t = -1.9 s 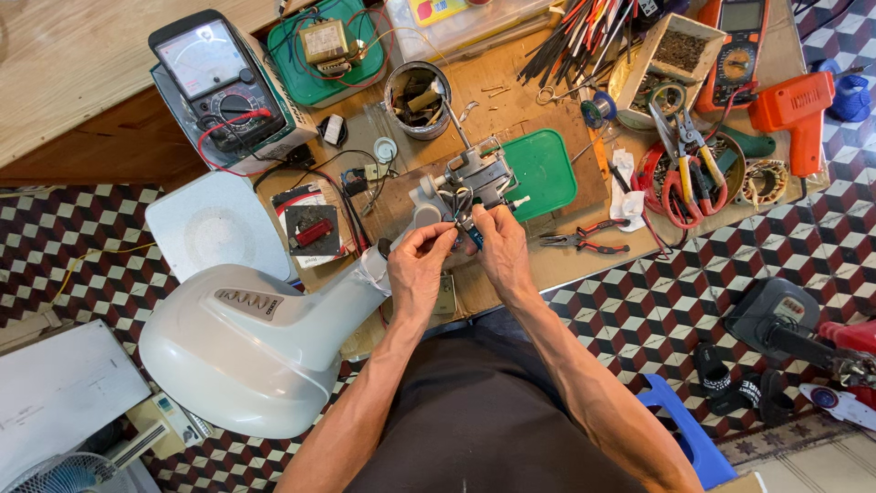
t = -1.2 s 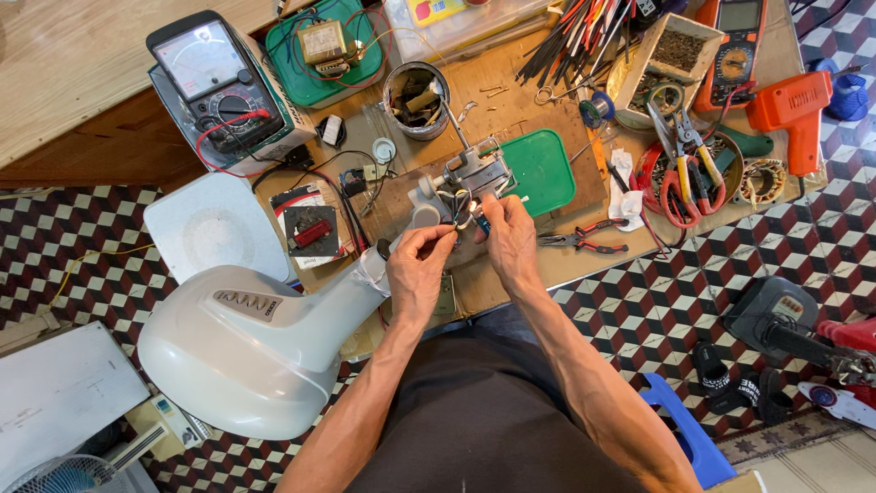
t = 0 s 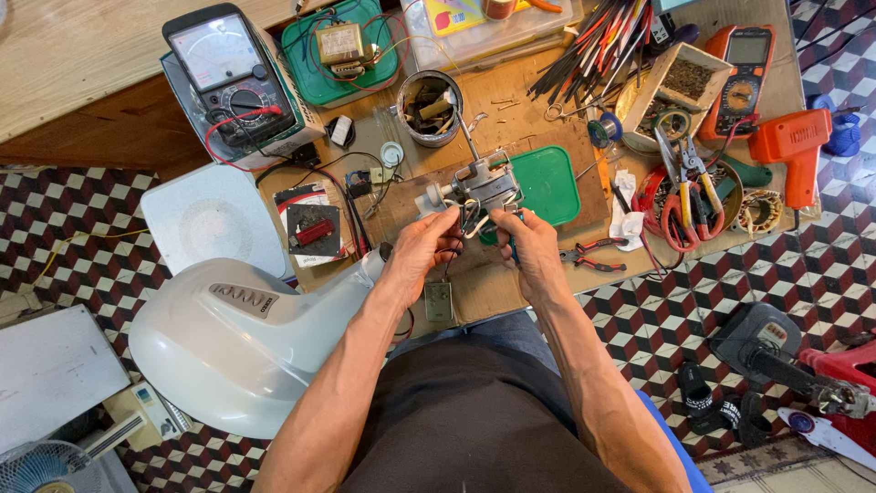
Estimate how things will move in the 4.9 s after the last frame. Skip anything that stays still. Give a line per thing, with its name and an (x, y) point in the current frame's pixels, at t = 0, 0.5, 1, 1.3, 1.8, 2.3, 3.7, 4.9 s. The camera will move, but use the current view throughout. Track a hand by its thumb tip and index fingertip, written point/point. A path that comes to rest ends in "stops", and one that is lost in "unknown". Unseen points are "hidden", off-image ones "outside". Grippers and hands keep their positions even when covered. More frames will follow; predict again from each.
blue lighter: (513, 246) (505, 243) (502, 239) (500, 236) (496, 234) (499, 230) (509, 211) (513, 212)
right hand: (498, 214)/(497, 220) (485, 209)/(488, 218) (485, 210)/(487, 217) (485, 210)/(484, 214) (480, 205)/(481, 214) (482, 200)/(481, 208) (486, 210)/(489, 219) (490, 209)/(494, 217)

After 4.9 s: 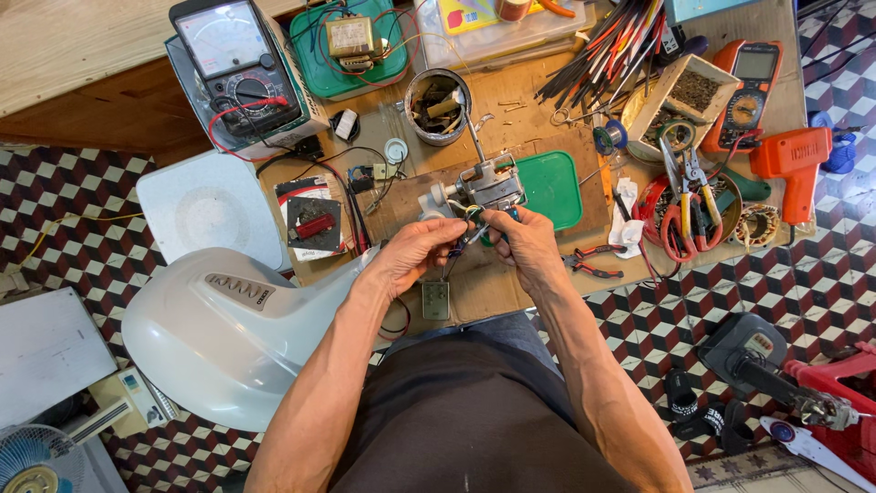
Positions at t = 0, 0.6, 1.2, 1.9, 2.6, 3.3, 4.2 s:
blue lighter: (511, 216) (510, 213) (491, 225) (514, 218) (502, 237) (501, 227) hidden
white table fan body with exposed motor: (267, 323) (261, 325) (257, 327) (257, 327) (251, 328) (264, 326) (244, 329)
left hand: (457, 224)/(469, 230) (468, 232)/(465, 228) (468, 234)/(467, 224) (455, 227)/(469, 217) (463, 233)/(463, 215) (459, 229)/(448, 205) (455, 230)/(458, 224)
right hand: (488, 213)/(492, 220) (484, 212)/(484, 213) (472, 227)/(471, 207) (492, 218)/(499, 198) (483, 211)/(487, 218) (482, 194)/(486, 205) (478, 191)/(482, 208)

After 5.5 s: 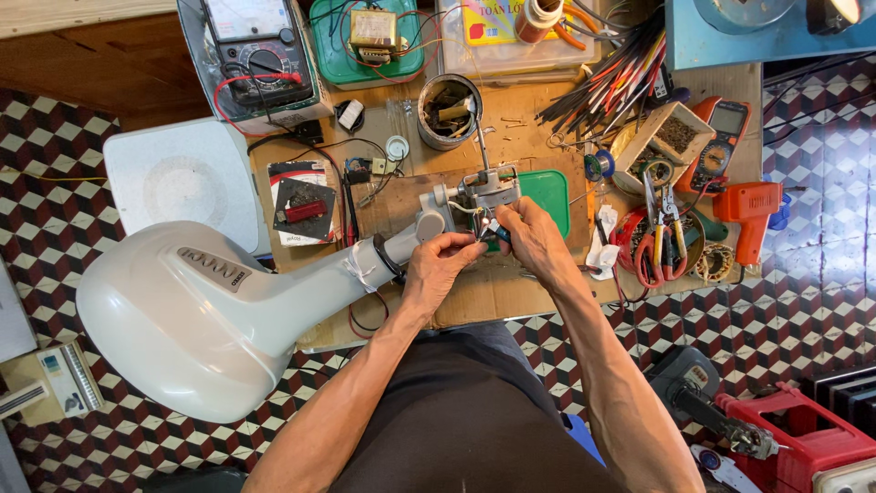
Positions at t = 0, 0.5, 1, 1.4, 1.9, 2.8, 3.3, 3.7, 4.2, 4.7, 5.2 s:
blue lighter: (500, 234) (495, 228) (504, 239) (511, 248) (521, 260) (468, 283) (414, 240) (417, 217) (392, 229) (444, 230) (446, 225)
white table fan body with exposed motor: (239, 304) (241, 301) (234, 303) (232, 304) (239, 306) (258, 307) (235, 316) (217, 326) (214, 320) (219, 314) (230, 307)
left hand: (479, 249)/(477, 241) (487, 251)/(478, 241) (486, 249)/(479, 239) (484, 248)/(480, 236) (481, 242)/(476, 229) (468, 294)/(465, 271) (416, 231)/(419, 213) (418, 208)/(425, 206) (392, 215)/(405, 210) (447, 204)/(453, 229) (468, 211)/(461, 236)
right hand: (504, 209)/(506, 226) (498, 201)/(510, 205) (494, 200)/(510, 203) (489, 194)/(508, 195) (533, 232)/(513, 241) (457, 256)/(440, 277) (459, 251)/(469, 233) (454, 260)/(449, 242) (467, 255)/(453, 243) (473, 251)/(462, 256) (485, 253)/(476, 257)

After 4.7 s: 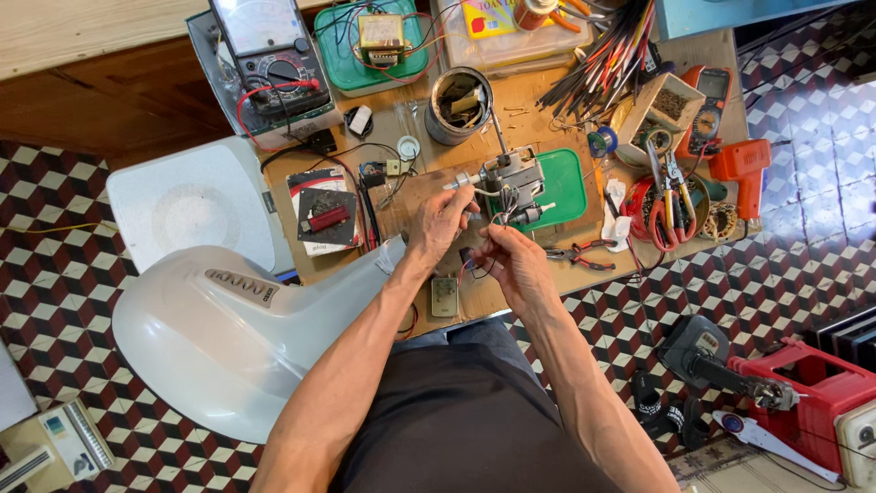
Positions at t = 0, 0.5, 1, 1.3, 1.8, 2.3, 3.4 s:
blue lighter: (465, 214) (466, 209) (467, 205) (464, 201) (473, 202) (476, 202) (484, 198)
left hand: (467, 186)/(472, 213) (486, 192)/(480, 219) (463, 178)/(483, 203) (487, 194)/(473, 190) (494, 199)/(480, 200) (486, 205)/(478, 205) (499, 203)/(482, 188)

